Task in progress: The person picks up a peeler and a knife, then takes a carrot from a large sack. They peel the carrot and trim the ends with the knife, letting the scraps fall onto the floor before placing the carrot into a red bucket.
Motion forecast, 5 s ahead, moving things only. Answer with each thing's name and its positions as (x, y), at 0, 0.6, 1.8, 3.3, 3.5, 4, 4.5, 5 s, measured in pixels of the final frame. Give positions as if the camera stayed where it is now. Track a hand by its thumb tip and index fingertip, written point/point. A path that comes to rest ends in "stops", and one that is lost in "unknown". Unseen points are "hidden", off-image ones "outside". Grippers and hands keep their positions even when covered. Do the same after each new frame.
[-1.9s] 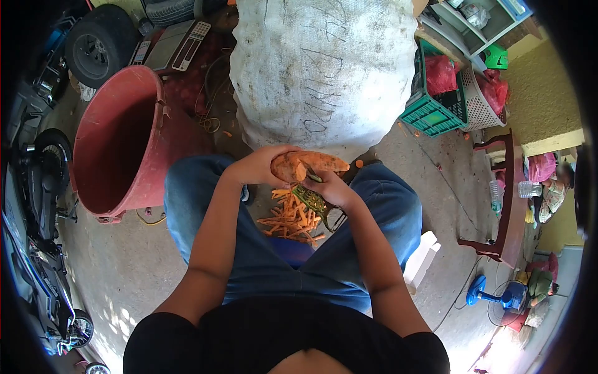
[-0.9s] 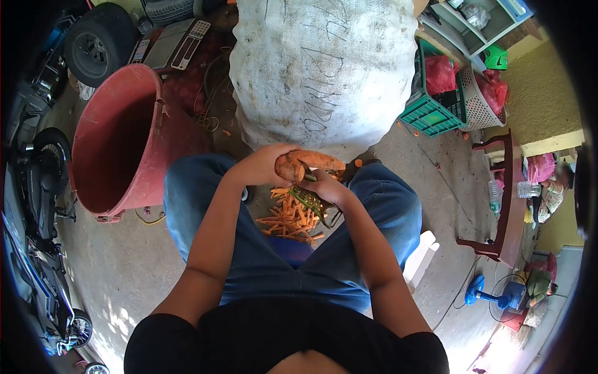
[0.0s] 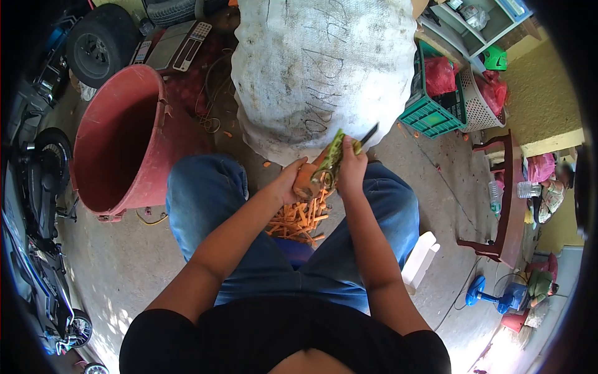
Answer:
green grater-style peeler: (331, 159) (319, 165) (347, 150) (328, 159) (317, 164) (377, 144) (317, 162) (381, 141)
small green-handled knife: (364, 139) (350, 144) (383, 138) (366, 142) (346, 146) (412, 142) (344, 144) (412, 138)
right hand: (351, 138)/(342, 141) (335, 141)/(332, 146) (366, 132)/(358, 136) (346, 139)/(343, 142) (332, 143)/(333, 144) (396, 133)/(388, 137) (332, 141)/(334, 143) (396, 130)/(390, 134)

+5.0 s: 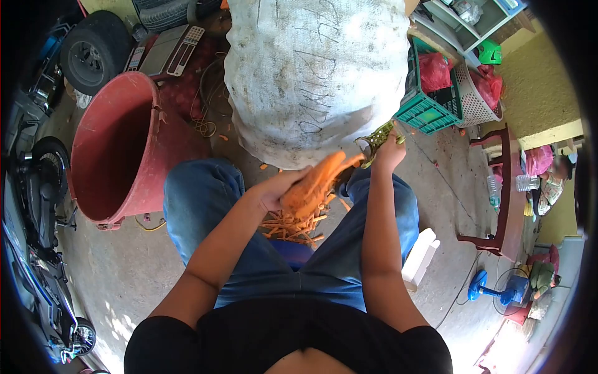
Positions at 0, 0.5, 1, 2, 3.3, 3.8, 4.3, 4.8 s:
large orange carrot: (311, 186) (302, 182) (310, 186) (311, 193) (302, 180) (302, 184) (303, 174) (295, 182)
green grater-style peeler: (377, 140) (309, 161) (374, 138) (374, 136) (312, 159) (314, 153) (357, 140) (343, 148)
small green-handled knife: (407, 136) (338, 141) (405, 132) (404, 132) (345, 138) (341, 139) (394, 129) (375, 134)
left hand: (307, 167)/(323, 181) (298, 154)/(315, 161) (310, 172)/(320, 183) (311, 174)/(321, 186) (299, 157)/(313, 162) (304, 164)/(313, 171) (304, 170)/(310, 170) (307, 180)/(302, 173)
right hand: (391, 129)/(385, 133) (324, 138)/(326, 139) (389, 125)/(383, 132) (391, 124)/(386, 129) (331, 135)/(328, 140) (333, 132)/(333, 134) (379, 125)/(374, 130) (362, 130)/(359, 134)

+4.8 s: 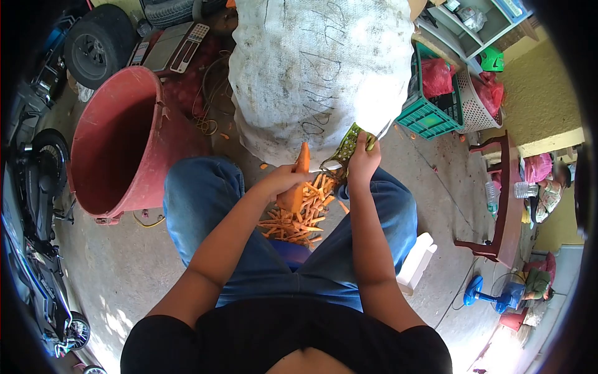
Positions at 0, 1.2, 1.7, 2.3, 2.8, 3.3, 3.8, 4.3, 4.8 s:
large orange carrot: (296, 182) (309, 193) (302, 179) (312, 188) (306, 178) (315, 173) (311, 171) (314, 171) (309, 172)
green grater-style peeler: (345, 150) (337, 144) (357, 145) (363, 134) (332, 146) (368, 142) (386, 138) (362, 137) (334, 144)
small green-handled knife: (377, 137) (364, 135) (387, 139) (392, 132) (369, 133) (401, 140) (417, 140) (386, 137) (368, 136)
left hand: (309, 181)/(303, 174) (306, 172)/(317, 181) (300, 162)/(311, 173) (304, 167)/(314, 175) (308, 173)/(315, 162) (312, 202)/(312, 168) (306, 198)/(301, 156) (308, 198)/(294, 145) (312, 193)/(298, 154)
right hand: (364, 133)/(361, 136) (352, 131)/(350, 137) (375, 131)/(368, 137) (379, 124)/(375, 129) (349, 131)/(347, 136) (386, 131)/(387, 135) (402, 129)/(402, 130) (380, 129)/(382, 130) (352, 131)/(353, 129)

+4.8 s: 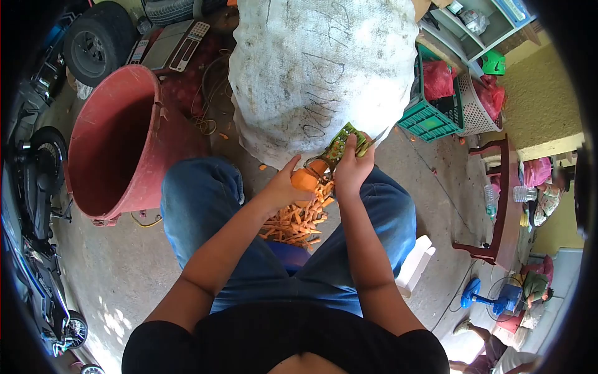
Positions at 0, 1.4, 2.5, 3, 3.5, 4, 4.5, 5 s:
large orange carrot: (309, 176) (316, 171) (311, 182) (305, 184) (306, 180) (316, 183) (302, 158) (294, 150)
green grater-style peeler: (336, 149) (384, 136) (354, 152) (325, 161) (326, 159) (395, 138) (361, 148) (328, 171)
small green-handled knife: (371, 141) (414, 144) (394, 148) (365, 151) (363, 147) (426, 141) (390, 140) (340, 154)
left hand: (313, 198)/(299, 157) (312, 200)/(307, 157) (304, 170)/(319, 179) (299, 162)/(317, 175) (300, 159)/(319, 170) (306, 173)/(315, 179) (304, 183)/(300, 161) (300, 172)/(292, 156)
right hand: (354, 135)/(356, 133) (408, 132)/(412, 131) (376, 138)/(375, 137) (345, 143)/(344, 141) (346, 142)/(348, 139) (414, 130)/(413, 130) (375, 135)/(376, 134) (333, 151)/(337, 147)

